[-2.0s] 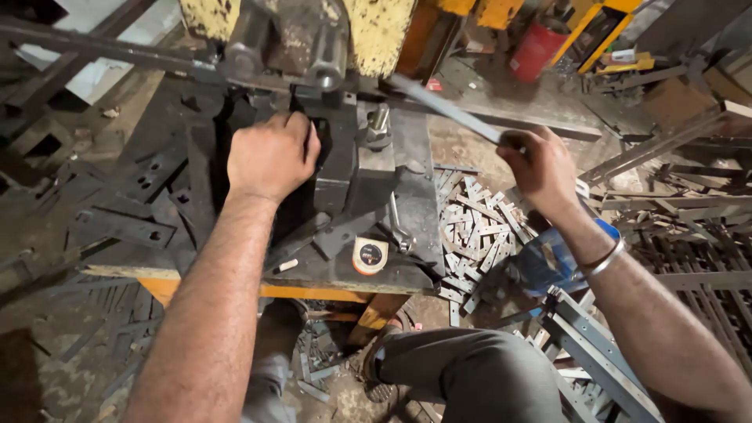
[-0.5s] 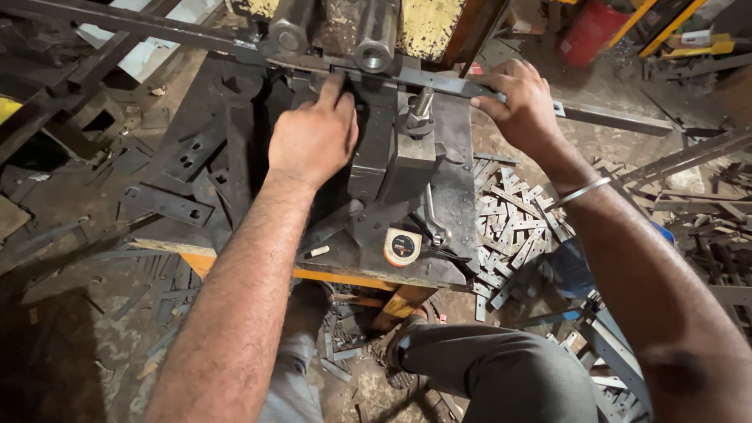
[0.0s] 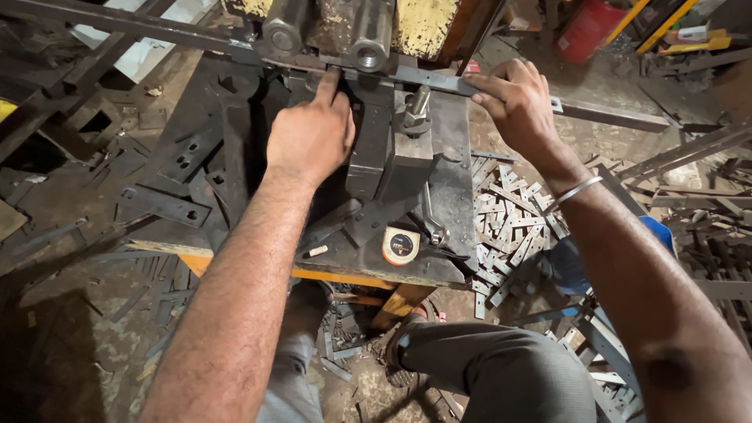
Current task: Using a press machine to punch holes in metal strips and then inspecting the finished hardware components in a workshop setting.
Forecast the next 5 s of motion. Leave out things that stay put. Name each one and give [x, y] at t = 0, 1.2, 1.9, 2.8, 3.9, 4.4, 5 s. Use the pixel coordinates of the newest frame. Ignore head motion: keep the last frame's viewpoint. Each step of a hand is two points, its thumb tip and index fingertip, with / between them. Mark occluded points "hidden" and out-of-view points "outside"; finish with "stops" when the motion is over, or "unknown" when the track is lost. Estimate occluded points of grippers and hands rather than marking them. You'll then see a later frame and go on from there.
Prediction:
flat metal strip with punched holes: [458, 86] [451, 85] [459, 90] [531, 137] [493, 118] [468, 92] [467, 89]
left hand: [347, 116]/[334, 110] [353, 119]/[331, 128] [360, 118]/[337, 127] stops
right hand: [473, 98]/[470, 79] [465, 100]/[466, 80] [472, 101]/[471, 82] [554, 152]/[554, 146] [515, 144]/[510, 124] [476, 109]/[477, 85] [474, 106]/[483, 83]

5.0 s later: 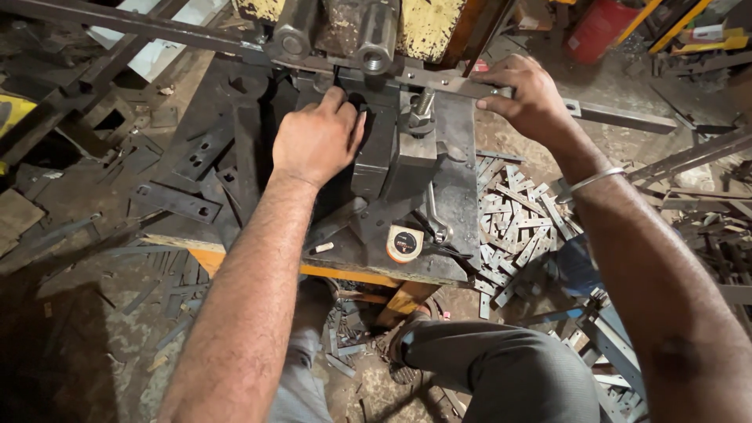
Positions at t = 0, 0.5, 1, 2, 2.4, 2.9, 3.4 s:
right hand: [477, 105]/[486, 82] [465, 103]/[465, 77] [459, 101]/[463, 78] [465, 102]/[461, 77] [462, 102]/[464, 77] [466, 100]/[466, 78] [471, 101]/[472, 67]

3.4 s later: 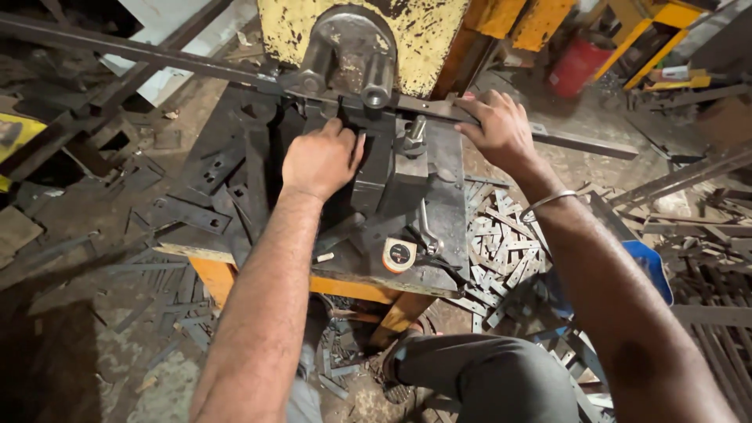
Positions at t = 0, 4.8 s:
flat metal strip with punched holes: [449, 110] [588, 390]
right hand: [456, 128]/[456, 99] [572, 381]/[590, 370]

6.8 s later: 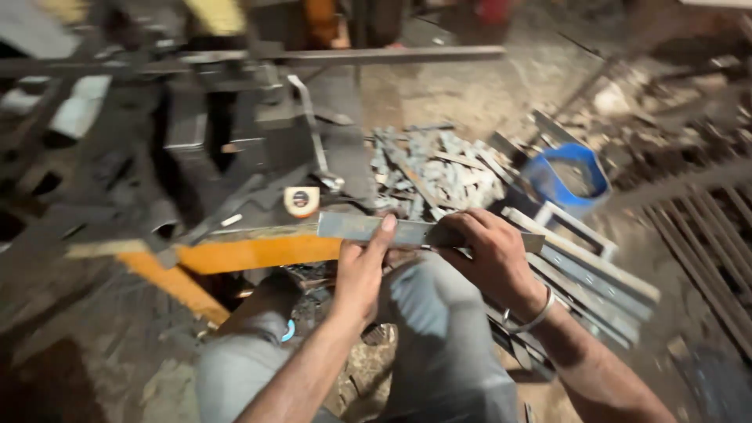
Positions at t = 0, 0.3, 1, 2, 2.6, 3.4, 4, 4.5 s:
flat metal strip with punched holes: [430, 234] [368, 213] [383, 80] [335, 67] stops
left hand: [395, 225]/[403, 222] [310, 207]/[329, 207] [256, 124]/[246, 117] [254, 117]/[234, 111] [254, 117]/[228, 114] [251, 117]/[228, 119] stops
right hand: [439, 249]/[444, 222] [414, 227]/[420, 194] [403, 94]/[412, 80] [348, 79]/[359, 60] [340, 75]/[330, 57] stops

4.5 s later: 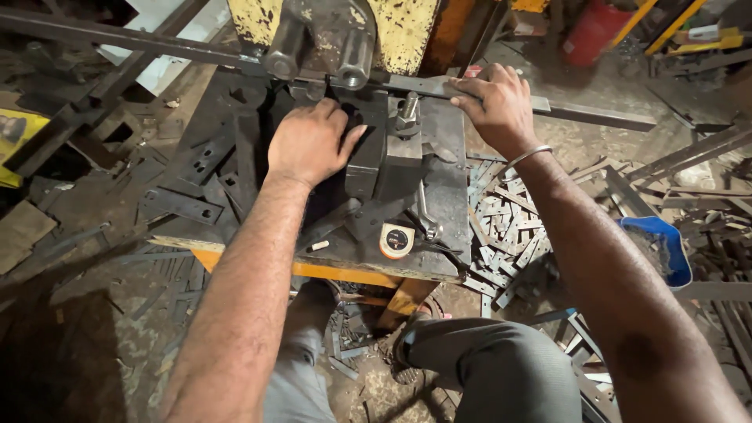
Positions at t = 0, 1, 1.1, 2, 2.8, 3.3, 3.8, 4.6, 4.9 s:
flat metal strip with punched holes: [449, 90] [505, 111] [523, 125] [466, 108] [450, 90] stops
right hand: [452, 101]/[455, 83] [527, 122]/[527, 120] [541, 131]/[550, 127] [488, 131]/[490, 113] [458, 107]/[468, 85] [458, 105]/[464, 87] stops

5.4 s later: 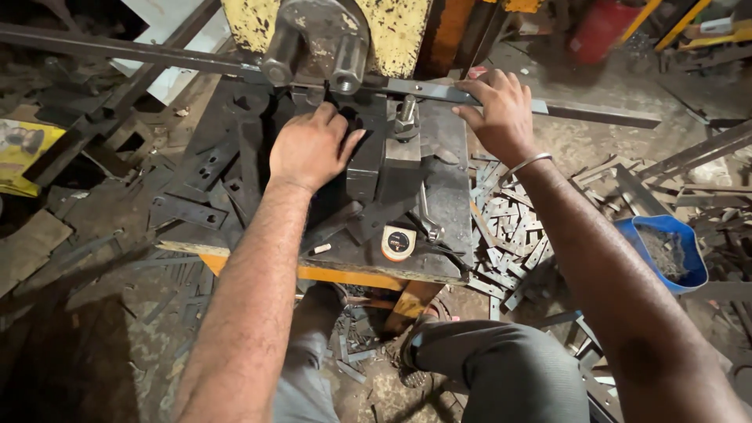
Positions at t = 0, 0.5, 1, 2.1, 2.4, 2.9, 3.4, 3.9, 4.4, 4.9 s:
flat metal strip with punched holes: [447, 93] [477, 105] [559, 231] [530, 268] [500, 253] [542, 148] [482, 116] [450, 96] stops
left hand: [363, 134]/[336, 133] [362, 130]/[335, 130] [352, 124]/[327, 121] [453, 297]/[439, 281] [415, 260]/[413, 233] [361, 158]/[342, 140] [364, 149]/[344, 140] [361, 144]/[339, 134] [361, 143]/[333, 122] [363, 143]/[334, 122]
right hand: [454, 112]/[458, 86] [487, 111]/[490, 98] [600, 260]/[620, 253] [489, 294]/[473, 280] [492, 274]/[501, 227] [542, 167]/[556, 144] [480, 130]/[488, 109] [451, 112]/[457, 89] [453, 117]/[471, 90] [459, 113]/[458, 91]

